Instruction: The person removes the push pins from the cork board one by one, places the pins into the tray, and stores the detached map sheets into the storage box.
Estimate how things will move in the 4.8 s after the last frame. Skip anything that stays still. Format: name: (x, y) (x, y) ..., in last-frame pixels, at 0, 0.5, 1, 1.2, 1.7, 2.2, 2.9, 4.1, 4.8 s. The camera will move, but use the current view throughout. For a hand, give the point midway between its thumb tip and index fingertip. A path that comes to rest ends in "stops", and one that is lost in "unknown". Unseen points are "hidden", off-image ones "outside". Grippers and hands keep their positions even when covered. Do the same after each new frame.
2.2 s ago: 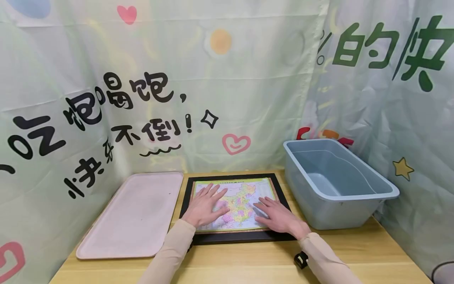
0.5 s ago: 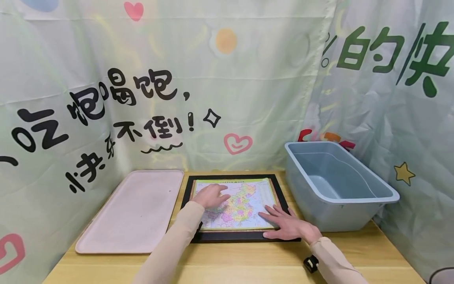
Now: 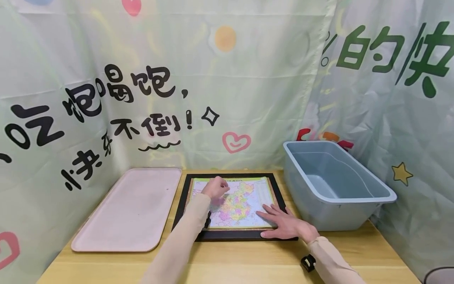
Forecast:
left hand: (233, 190) (234, 182) stops

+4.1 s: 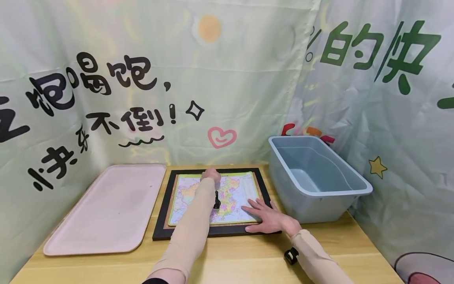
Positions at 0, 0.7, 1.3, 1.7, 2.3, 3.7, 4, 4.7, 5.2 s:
small push pin: hidden hidden hidden hidden hidden (196, 180) (190, 180) (175, 183) (162, 181)
left hand: (222, 177) (222, 177) (221, 175) (223, 178) (219, 183) (198, 182) (193, 183) (177, 184) (165, 182)

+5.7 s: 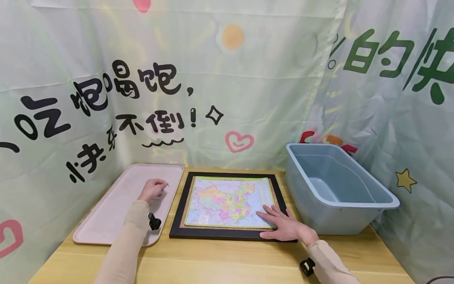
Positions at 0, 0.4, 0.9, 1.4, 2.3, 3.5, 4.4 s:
left hand: (169, 185) (163, 187) (162, 191) (164, 194) (163, 194) (192, 195) (195, 196)

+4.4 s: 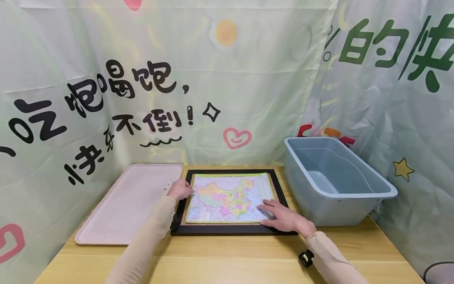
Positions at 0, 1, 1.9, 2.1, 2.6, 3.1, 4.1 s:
colorful map sheet: (231, 198) (231, 195) (231, 176) (232, 170) (240, 161) (254, 154) (281, 157)
left hand: (195, 194) (195, 189) (193, 175) (193, 172) (201, 166) (213, 161) (243, 154)
right hand: (264, 216) (264, 216) (268, 204) (271, 198) (283, 186) (300, 175) (321, 174)

